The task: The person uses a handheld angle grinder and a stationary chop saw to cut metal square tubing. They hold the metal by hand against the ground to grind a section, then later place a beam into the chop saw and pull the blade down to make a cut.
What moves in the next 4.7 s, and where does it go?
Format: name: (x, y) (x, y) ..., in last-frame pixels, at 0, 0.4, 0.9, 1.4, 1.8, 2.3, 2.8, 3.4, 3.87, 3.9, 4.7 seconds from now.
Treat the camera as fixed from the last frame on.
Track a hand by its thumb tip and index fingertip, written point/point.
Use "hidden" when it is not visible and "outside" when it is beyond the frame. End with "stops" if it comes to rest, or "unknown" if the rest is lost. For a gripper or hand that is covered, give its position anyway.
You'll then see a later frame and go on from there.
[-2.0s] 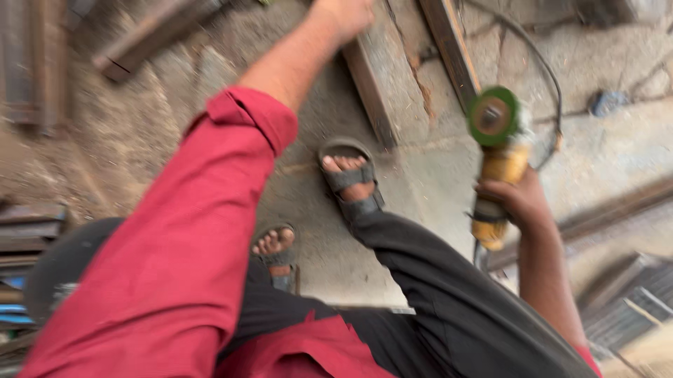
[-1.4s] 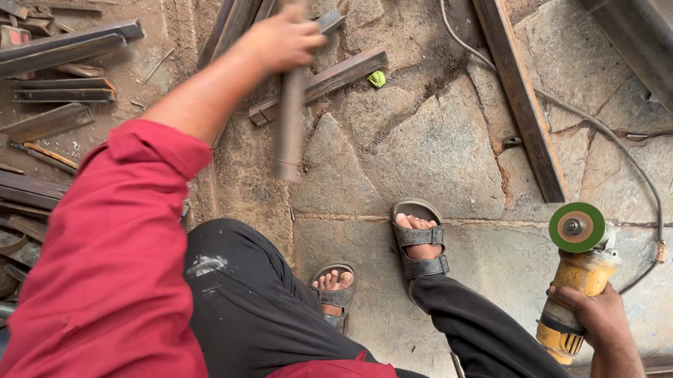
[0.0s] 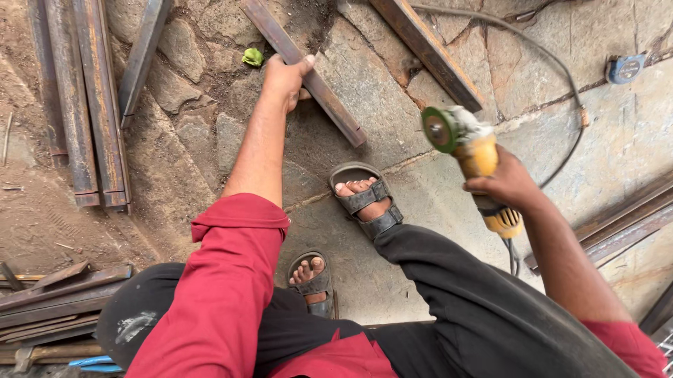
yellow angle grinder: (478, 163) (436, 149) (426, 146) (427, 147) (427, 144) (421, 141) (425, 147) (419, 144) (421, 148) (422, 149) (428, 149)
rusty brown metal piece: (303, 69) (320, 69) (337, 73) (334, 74) (318, 74) (293, 78) (286, 84) (287, 87) (289, 86) (290, 85) (295, 86)
left hand: (311, 56)/(300, 56) (310, 50)/(298, 48) (301, 49)/(286, 48) (305, 52)/(293, 51) (310, 52)/(300, 51) (310, 53)/(298, 52) (309, 58)/(298, 57) (313, 59)/(300, 60) (310, 61)/(298, 61) (311, 62)/(297, 62) (312, 59)/(293, 59)
right hand: (467, 184)/(483, 156) (433, 175)/(445, 136) (428, 172)/(440, 129) (430, 175)/(439, 132) (428, 172)/(439, 132) (419, 167)/(437, 122) (423, 174)/(442, 129) (415, 172)/(437, 127) (417, 174)/(437, 131) (418, 175)/(435, 134) (426, 176)/(444, 128)

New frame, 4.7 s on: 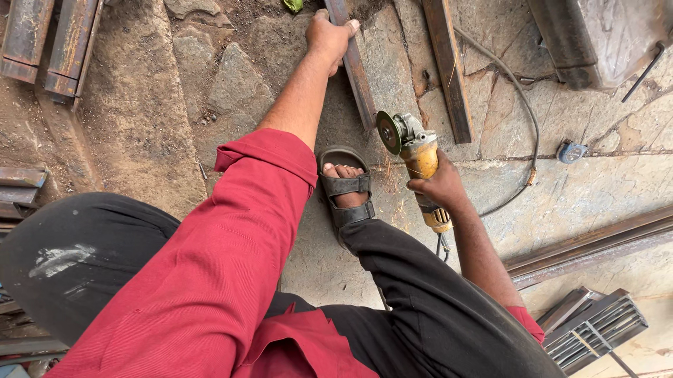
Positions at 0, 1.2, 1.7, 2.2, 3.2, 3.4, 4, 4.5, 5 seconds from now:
left hand: (354, 24)/(329, 12) (355, 26)/(341, 22) (354, 28)/(340, 23) (354, 27)/(343, 24) (357, 26)/(336, 18) (356, 25)/(335, 17) (356, 22)/(338, 18) (354, 24)/(340, 22) (352, 23)/(340, 25)

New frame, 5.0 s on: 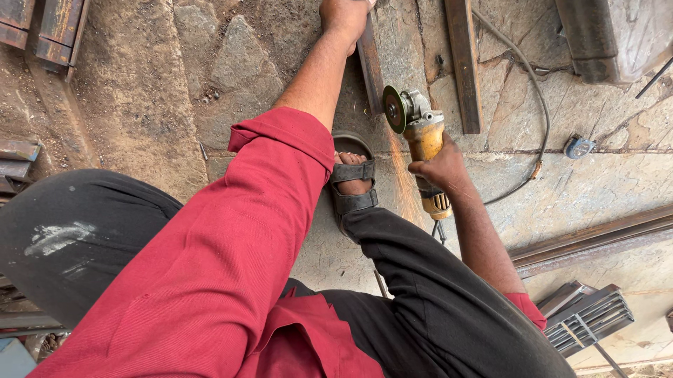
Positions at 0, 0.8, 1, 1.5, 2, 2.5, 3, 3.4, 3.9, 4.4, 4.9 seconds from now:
yellow angle grinder: (426, 145) (425, 147) (423, 146) (424, 143) (454, 147) (480, 185) (474, 194) (473, 181) (463, 172) (439, 137) (434, 135)
rusty brown metal piece: (367, 40) (366, 40) (366, 40) (367, 40) (360, 23) outside outside stops
short gray metal piece: hidden hidden hidden hidden hidden outside outside (361, 5) (375, 22) (371, 19) (370, 18)
left hand: (367, 1)/(354, 2) outside/(355, 3) outside/(354, 3) outside outside outside outside outside (363, 2)/(376, 5) outside outside
right hand: (413, 166)/(437, 137) (410, 169)/(434, 142) (411, 168)/(436, 142) (409, 166)/(433, 138) (434, 171)/(442, 152) (462, 194)/(469, 184) (459, 200)/(463, 190) (457, 192)/(467, 178) (450, 184)/(466, 163) (434, 165)/(453, 126) (428, 165)/(449, 126)

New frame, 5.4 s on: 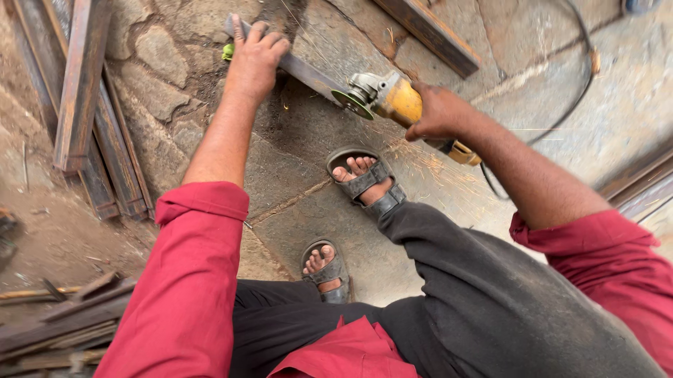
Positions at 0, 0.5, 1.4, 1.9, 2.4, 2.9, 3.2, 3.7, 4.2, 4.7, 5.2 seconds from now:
short gray metal piece: (288, 63) (285, 62) (295, 67) (297, 65) stops
left hand: (267, 57)/(285, 42) (275, 57)/(285, 46) (283, 66)/(293, 53) (282, 69)/(294, 48) (286, 64)/(296, 46) stops
right hand: (412, 138)/(416, 89) (403, 137)/(410, 83) (402, 136)/(417, 77) (405, 138)/(417, 83) (410, 138)/(422, 79) (416, 138)/(425, 83) (412, 139)/(427, 77) (416, 140)/(426, 86) (415, 139)/(430, 78) stops

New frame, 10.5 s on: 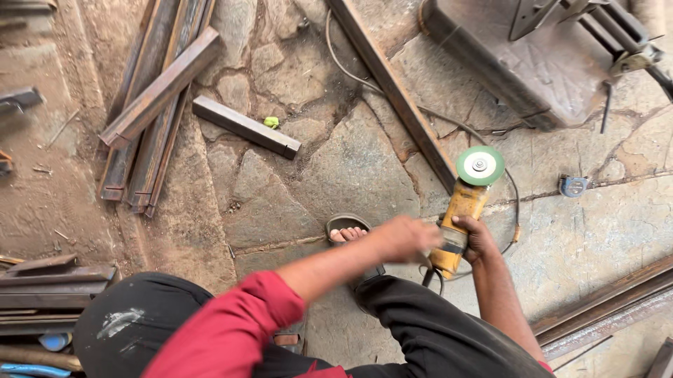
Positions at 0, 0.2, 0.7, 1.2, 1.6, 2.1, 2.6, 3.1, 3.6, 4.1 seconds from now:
yellow angle grinder: (465, 210) (475, 212) (482, 224) (514, 279) (525, 258) (509, 263) stops
long rusty square tube: (391, 89) (391, 89) (391, 89) (391, 89) (391, 89) (390, 25) (346, 82) (201, 112) (93, 176) (275, 84)
chop saw: (531, 53) (531, 53) (531, 53) (531, 53) (531, 53) (531, 53) outside (545, 7) (518, 33) (484, 41)
left hand: (422, 256)/(428, 242) (448, 275)/(459, 266) (444, 286)/(448, 282) (324, 191)/(326, 170) (348, 130)/(351, 114) (391, 40)/(409, 24) (336, 87)/(339, 82) (183, 137)/(191, 111) (93, 208)/(79, 202) (254, 109)/(257, 73)
right hand: (455, 220)/(449, 213) (463, 222)/(451, 215) (469, 235)/(457, 224) (516, 277)/(507, 270) (511, 248)/(520, 262) (502, 209)/(531, 211) (617, 53)/outside (630, 50)/outside (568, 110)/(613, 109) (507, 156)/(541, 139)

